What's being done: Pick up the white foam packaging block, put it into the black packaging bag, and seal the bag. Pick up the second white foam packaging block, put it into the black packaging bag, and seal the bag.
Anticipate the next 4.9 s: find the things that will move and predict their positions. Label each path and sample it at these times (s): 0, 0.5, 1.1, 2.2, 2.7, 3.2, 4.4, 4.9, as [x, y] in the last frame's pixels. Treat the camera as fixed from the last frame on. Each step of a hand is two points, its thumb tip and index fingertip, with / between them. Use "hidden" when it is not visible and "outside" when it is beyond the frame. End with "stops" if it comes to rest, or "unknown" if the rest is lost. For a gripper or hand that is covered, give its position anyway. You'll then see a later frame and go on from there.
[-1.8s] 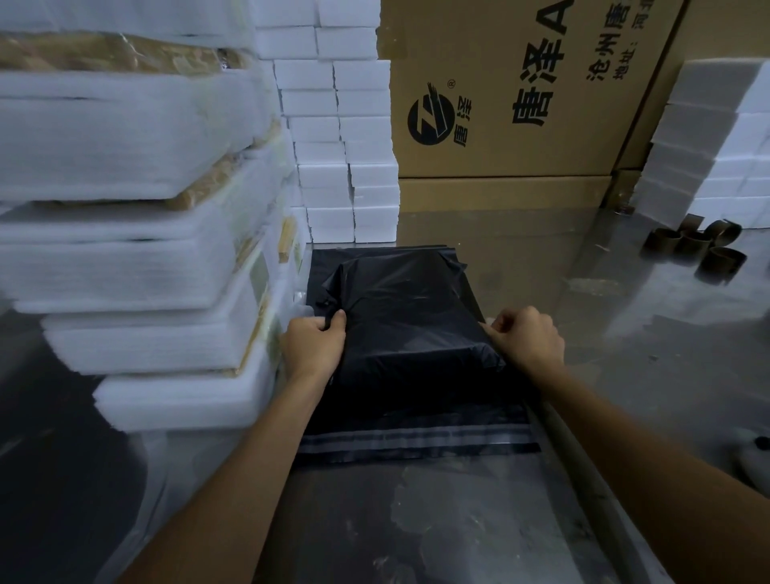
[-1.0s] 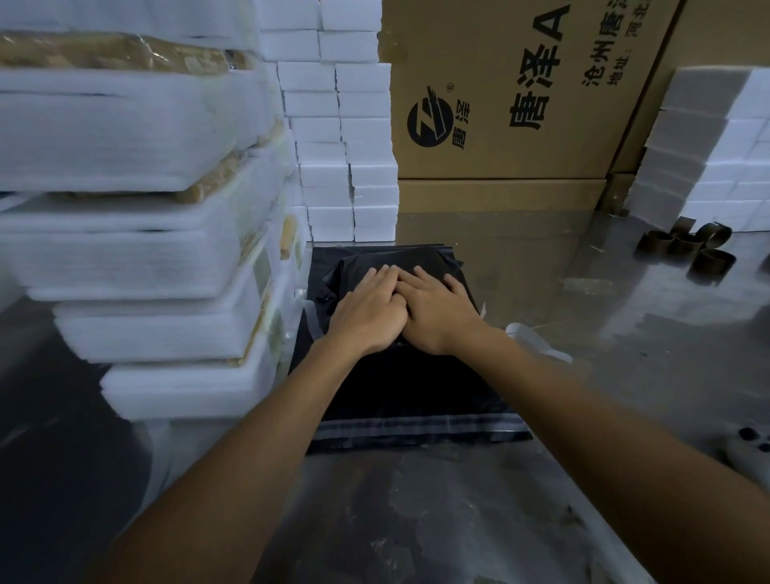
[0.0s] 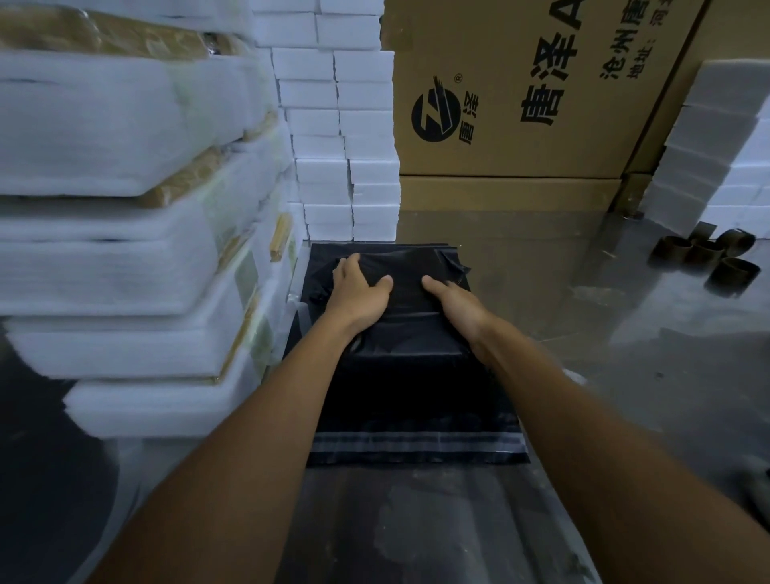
filled black plastic mailer bag: [401, 303] [397, 314] [398, 327] [446, 265] [442, 238] [437, 221] [454, 204] [454, 204]
white foam block with wooden parts: [114, 108] [114, 108] [114, 108] [114, 108] [114, 108] [114, 108] [114, 108] [110, 139]
left hand: [387, 273]/[355, 250] [367, 283]/[339, 284] [336, 341]/[348, 339] [360, 357]/[348, 327] [369, 354]/[354, 320] [371, 363]/[355, 353] [373, 352]/[356, 330] [372, 367]/[351, 340]
right hand: [421, 273]/[436, 282] [434, 285]/[441, 289] [427, 368]/[439, 368] [392, 292]/[423, 240] [395, 259]/[422, 219] [426, 243]/[423, 201] [338, 218]/[332, 190] [124, 8]/[189, 112]

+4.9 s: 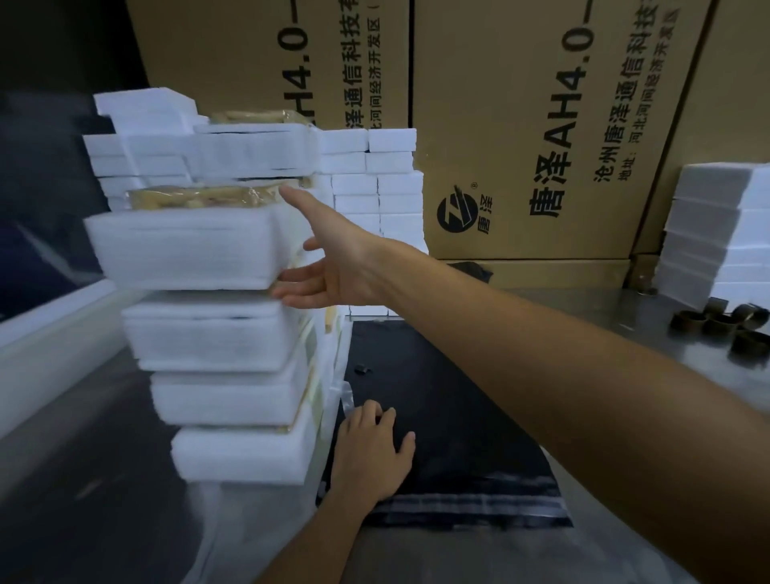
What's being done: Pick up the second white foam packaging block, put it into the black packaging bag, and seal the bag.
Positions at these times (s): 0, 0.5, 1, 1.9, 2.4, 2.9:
white foam block with wooden parts: [202, 238] [196, 225] [346, 254] [513, 372] [493, 403] [473, 434]
black plastic mailer bag: [439, 412] [439, 412] [439, 412] [413, 408] [421, 438] [388, 434]
left hand: [411, 427]/[392, 403] [410, 426]/[392, 403] [409, 425]/[391, 402] [449, 497]/[439, 458] [431, 418]/[428, 419] [411, 359]/[418, 354]
right hand: [278, 187]/[294, 234] [235, 188]/[259, 220] [409, 244]/[372, 253] [590, 395]/[563, 386] unknown

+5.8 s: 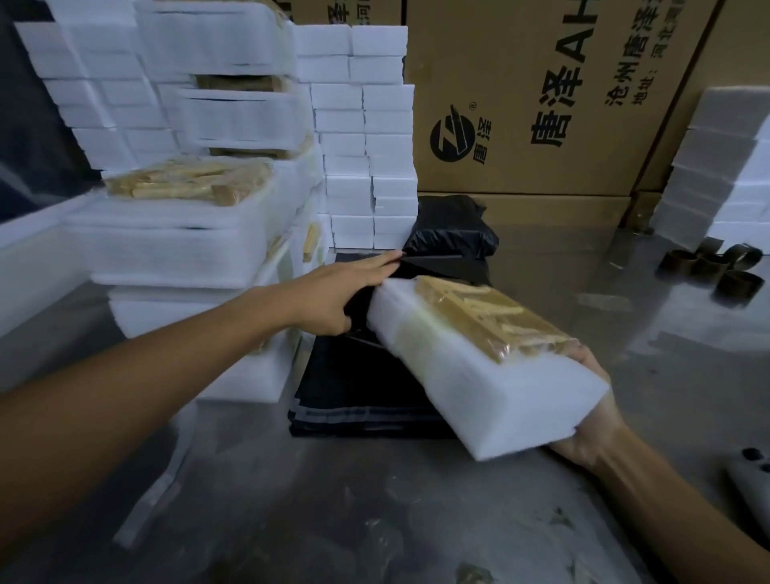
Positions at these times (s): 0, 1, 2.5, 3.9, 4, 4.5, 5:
white foam block with wooden parts: [485, 359] [436, 367] [409, 353] hidden hidden hidden hidden
black plastic mailer bag: [379, 343] [405, 302] [408, 309] [386, 301] [385, 300] [393, 308] [407, 317]
left hand: [339, 319]/[401, 259] [361, 340]/[396, 309] [382, 397]/[372, 410] [424, 361]/[412, 340] [419, 366]/[409, 331] [416, 370]/[415, 372] [384, 274]/[383, 265]
right hand: [550, 357]/[558, 372] [489, 330]/[479, 326] [458, 376]/[488, 341] [420, 289]/[406, 276] [418, 297]/[407, 293] [421, 342]/[400, 322] [418, 347]/[412, 360]

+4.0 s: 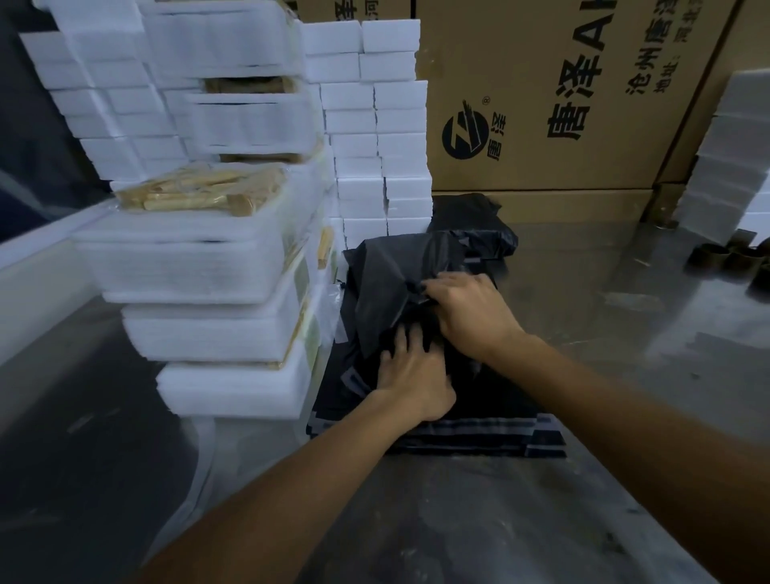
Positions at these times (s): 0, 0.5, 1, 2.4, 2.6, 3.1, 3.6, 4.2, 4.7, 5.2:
black plastic mailer bag: [407, 307] [416, 316] [435, 327] [422, 335] [421, 330] stops
left hand: [445, 376]/[432, 339] [442, 381]/[439, 382] [408, 282]/[406, 273] [406, 255]/[398, 266] [404, 252]/[407, 269] [405, 251]/[399, 276] [406, 284]/[370, 283] [390, 339]/[360, 336] [376, 352]/[369, 354] [358, 381]/[386, 352]
right hand: [441, 304]/[429, 299] [447, 352]/[424, 330] [448, 360]/[441, 374] [429, 250]/[451, 248] [431, 252]/[429, 268] [434, 273]/[438, 282] [447, 266]/[460, 276] [454, 331]/[476, 300] [472, 345]/[485, 351] [520, 373]/[472, 349]

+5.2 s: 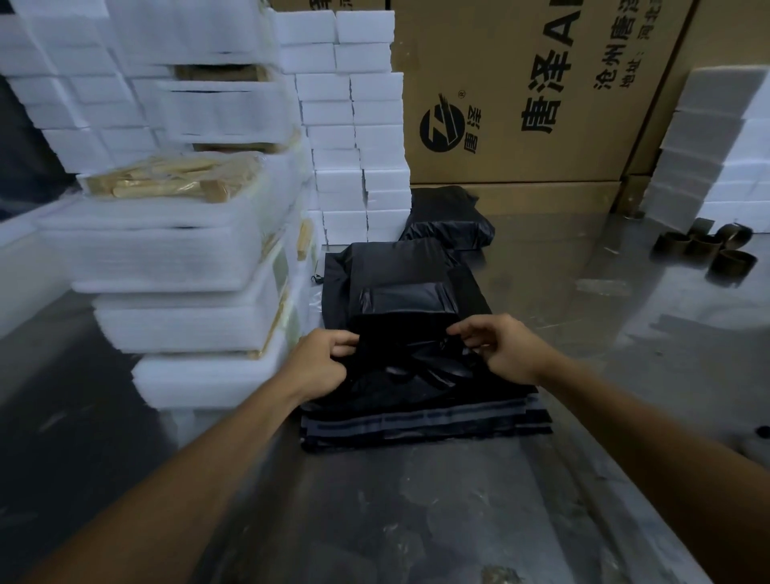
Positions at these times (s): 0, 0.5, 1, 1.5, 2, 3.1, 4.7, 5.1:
black plastic mailer bag: [404, 317] [409, 309] [420, 314] [426, 307] [423, 307] [416, 306] [418, 340] [414, 326]
left hand: [340, 370]/[368, 340] [338, 364]/[360, 348] [405, 391]/[378, 335] [370, 280]/[373, 307] [341, 272]/[347, 296] [334, 274]/[336, 302] unknown
right hand: [496, 357]/[451, 335] [475, 344]/[468, 348] [489, 308]/[480, 333] [495, 311]/[486, 324] [481, 260]/[471, 266] [465, 323]/[490, 302] [527, 446]/[488, 337] [498, 384]/[479, 321]

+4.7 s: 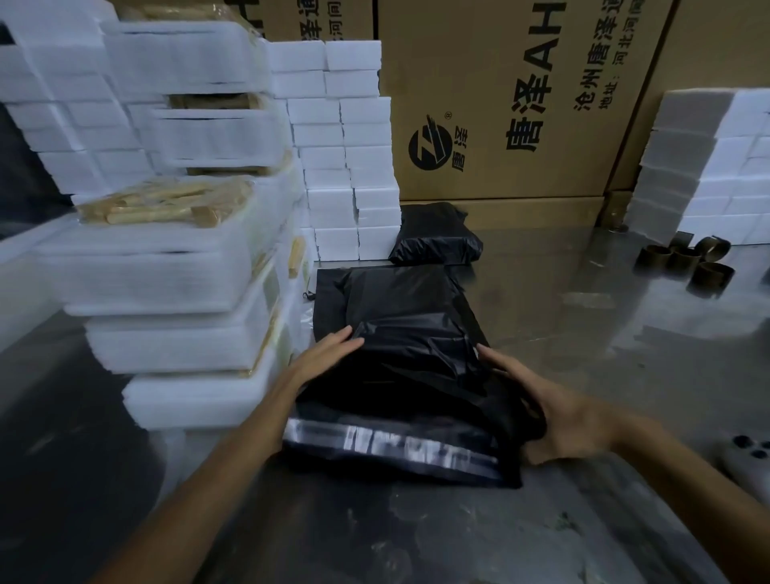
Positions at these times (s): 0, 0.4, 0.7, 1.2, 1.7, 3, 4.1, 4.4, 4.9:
black plastic mailer bag: [407, 355] [403, 341] [397, 326] [407, 332] stops
right hand: [513, 459]/[474, 352] [485, 397]/[466, 336] [484, 353]/[446, 328] [491, 296]/[474, 317] [495, 284]/[479, 283] [496, 315]/[490, 305] [334, 366]/[340, 343] [325, 361]/[334, 340] [332, 335]/[335, 346]

